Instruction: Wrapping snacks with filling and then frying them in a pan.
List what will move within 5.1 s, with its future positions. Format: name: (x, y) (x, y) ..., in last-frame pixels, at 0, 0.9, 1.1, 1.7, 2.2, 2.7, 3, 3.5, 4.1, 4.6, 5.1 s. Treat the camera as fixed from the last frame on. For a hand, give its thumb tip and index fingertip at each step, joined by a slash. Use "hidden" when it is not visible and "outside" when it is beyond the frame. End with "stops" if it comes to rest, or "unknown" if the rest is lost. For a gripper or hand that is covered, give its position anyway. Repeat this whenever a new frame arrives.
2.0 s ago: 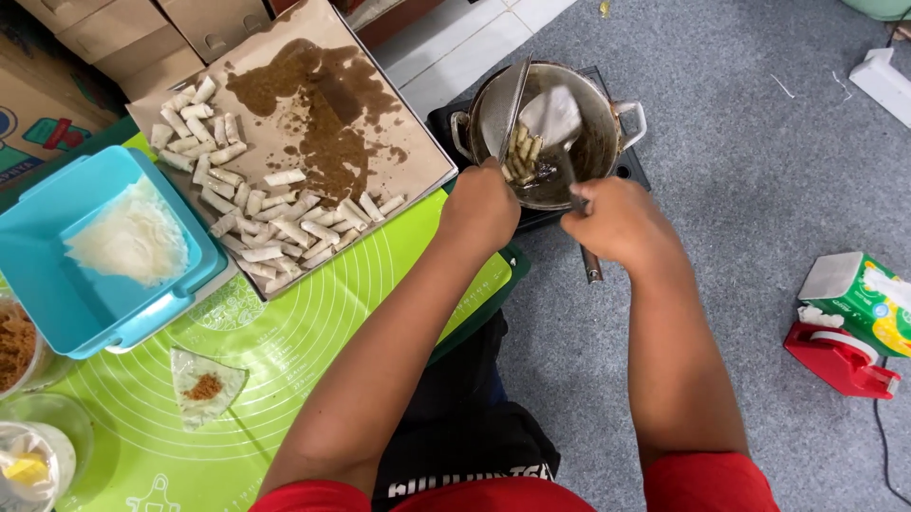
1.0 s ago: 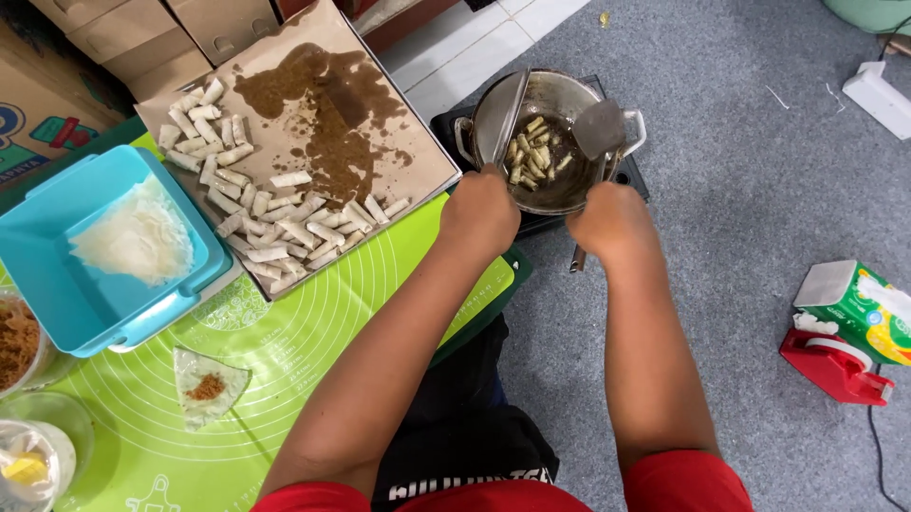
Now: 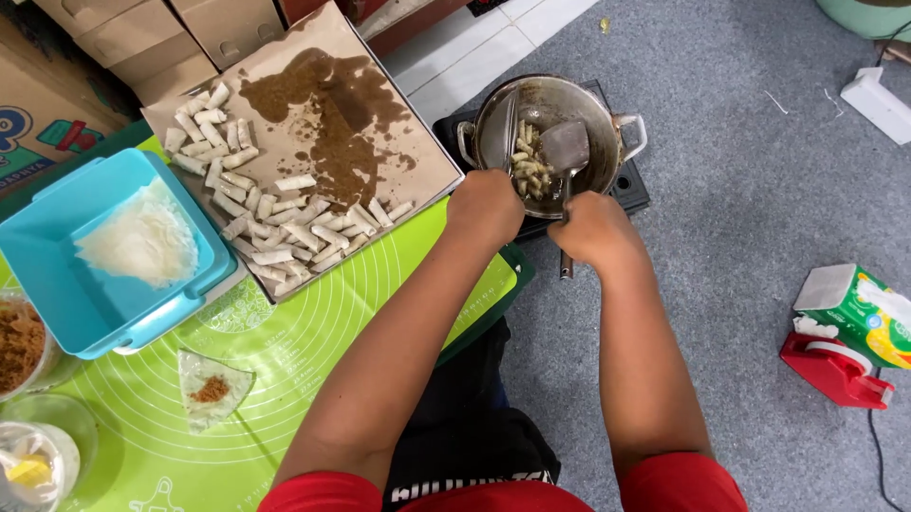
long metal spatula: (567, 191) (606, 177) (576, 192) (602, 177) (573, 194) (582, 188) (584, 194) (593, 197) (582, 213) (586, 197) (585, 201)
batch of small pale golden rolls: (530, 162) (548, 161) (540, 161) (535, 159) (526, 161) (535, 164) (536, 167) (535, 168) (528, 161) (543, 178) (539, 176)
left hand: (502, 190)/(495, 201) (484, 197)/(482, 207) (491, 194)/(488, 204) (494, 205)/(493, 214) (483, 193)/(485, 202) (488, 206)/(488, 210) (487, 202)/(488, 206) (489, 197)/(490, 194) (489, 205)/(490, 210) (487, 196)/(489, 204) (493, 199)/(494, 199)
right hand: (554, 231)/(562, 228) (592, 227)/(600, 223) (568, 241)/(573, 236) (587, 226)/(593, 216) (580, 236)/(577, 210) (579, 227)/(583, 203) (582, 233)/(582, 208) (603, 251)/(597, 221) (591, 248)/(584, 221) (591, 234)/(588, 208) (594, 235)/(590, 212)

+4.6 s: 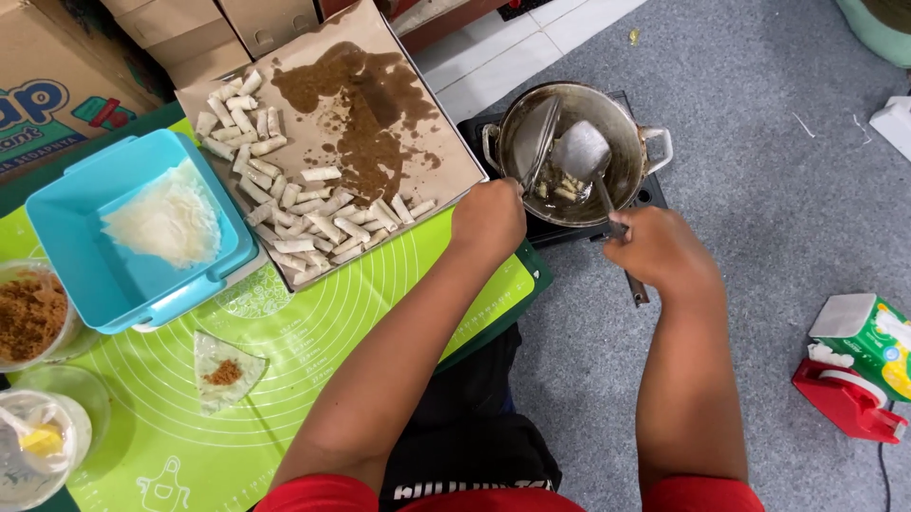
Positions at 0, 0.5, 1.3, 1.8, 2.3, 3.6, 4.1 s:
metal mesh strainer: (534, 142) (538, 135) (550, 122) (557, 131) (487, 65) (341, 88) (337, 90)
long metal spatula: (608, 206) (607, 211) (636, 210) (639, 217) (619, 156) (406, 161) (399, 171)
batch of small pale golden rolls: (564, 185) (559, 182) (557, 168) stops
left hand: (508, 199)/(509, 208) (515, 203)/(515, 203) (521, 203)/(520, 192) (521, 209)/(523, 197) (451, 191)/(462, 168) (378, 258)/(365, 228) (273, 310)/(267, 269)
right hand: (611, 244)/(609, 218) (614, 245)/(610, 222) (621, 262)/(619, 225) (631, 255)/(630, 219) (610, 243)/(612, 184) (452, 224)/(436, 191) (441, 217)/(436, 175)

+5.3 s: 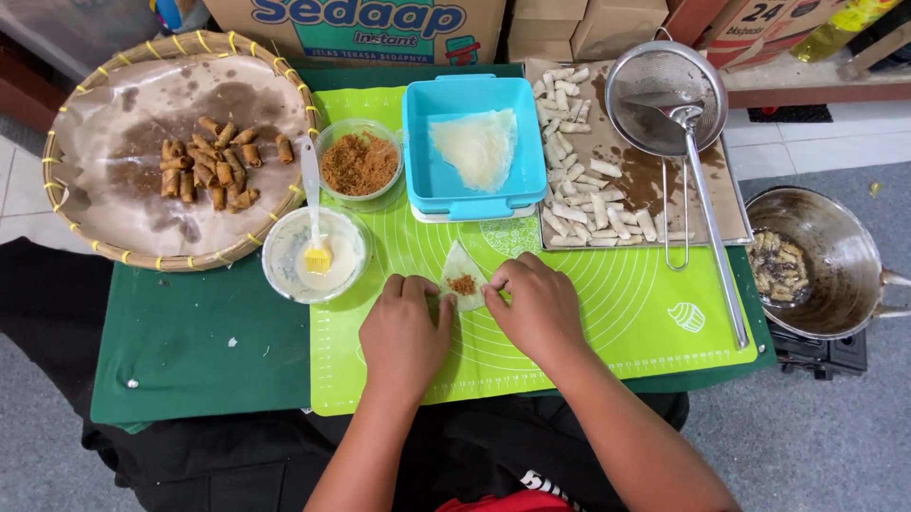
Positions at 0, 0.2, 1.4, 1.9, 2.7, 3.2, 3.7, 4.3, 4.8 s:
triangular wrapper with brown filling: (463, 282) (463, 281) (459, 268) (459, 269) (456, 267) (457, 265) (460, 271) (459, 268) (460, 262)
left hand: (448, 300)/(430, 298) (448, 302)/(434, 297) (437, 280)/(440, 249) (446, 283)/(439, 239) (442, 280)/(428, 238) (451, 282)/(440, 254) (451, 289)/(447, 260) (449, 291)/(451, 285) (458, 283)/(451, 279)
right hand: (487, 294)/(496, 292) (488, 290)/(496, 291) (481, 274)/(480, 272) (471, 273)/(467, 273) (461, 283)/(459, 280) (464, 283)/(464, 273) (485, 280)/(468, 278) (468, 281)/(475, 281) (472, 280)/(474, 276)

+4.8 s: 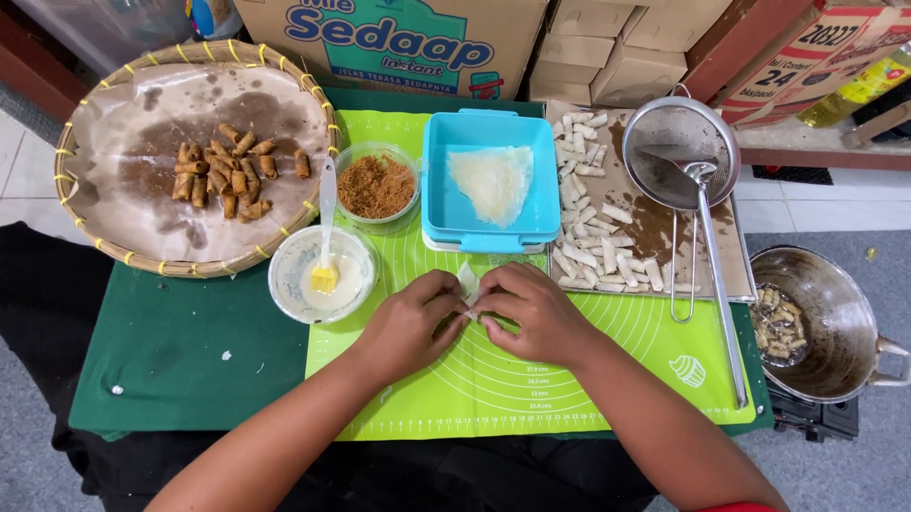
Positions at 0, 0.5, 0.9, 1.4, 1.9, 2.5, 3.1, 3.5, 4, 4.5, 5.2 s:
left hand: (465, 317)/(458, 312) (461, 317)/(456, 312) (462, 312)/(453, 312) (460, 317)/(456, 311) (460, 311)/(455, 310) (459, 308)/(457, 302) (462, 304)/(451, 305) (458, 298)/(453, 301) (455, 314)/(457, 306) (462, 303)/(459, 301) (458, 304)/(456, 304)

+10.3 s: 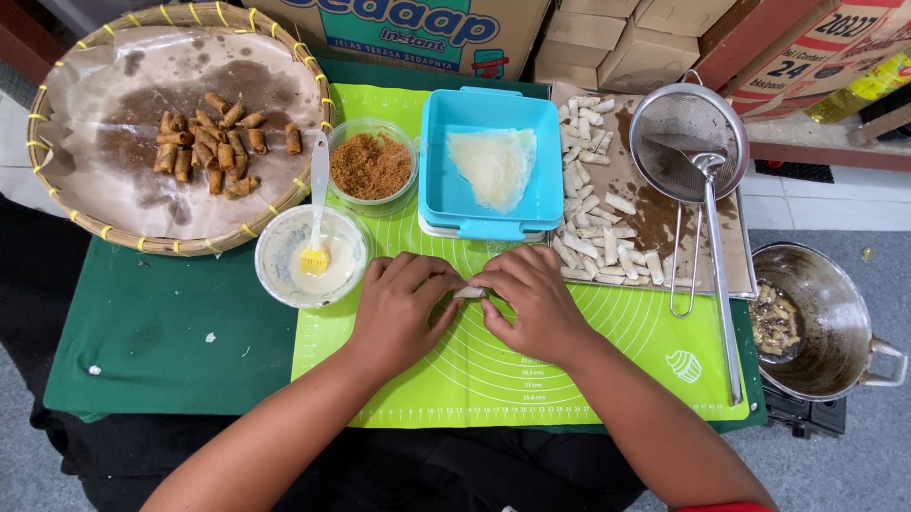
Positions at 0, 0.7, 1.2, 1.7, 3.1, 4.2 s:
left hand: (457, 295)/(456, 288) (465, 311)/(460, 305) (463, 311)/(460, 307) (464, 312)/(469, 294) (466, 237)/(465, 208) (497, 178)/(491, 167)
right hand: (483, 300)/(476, 286) (477, 302)/(483, 298) (479, 299)/(482, 287) (488, 301)/(491, 290) (514, 168)/(512, 151) (513, 168)/(497, 178)

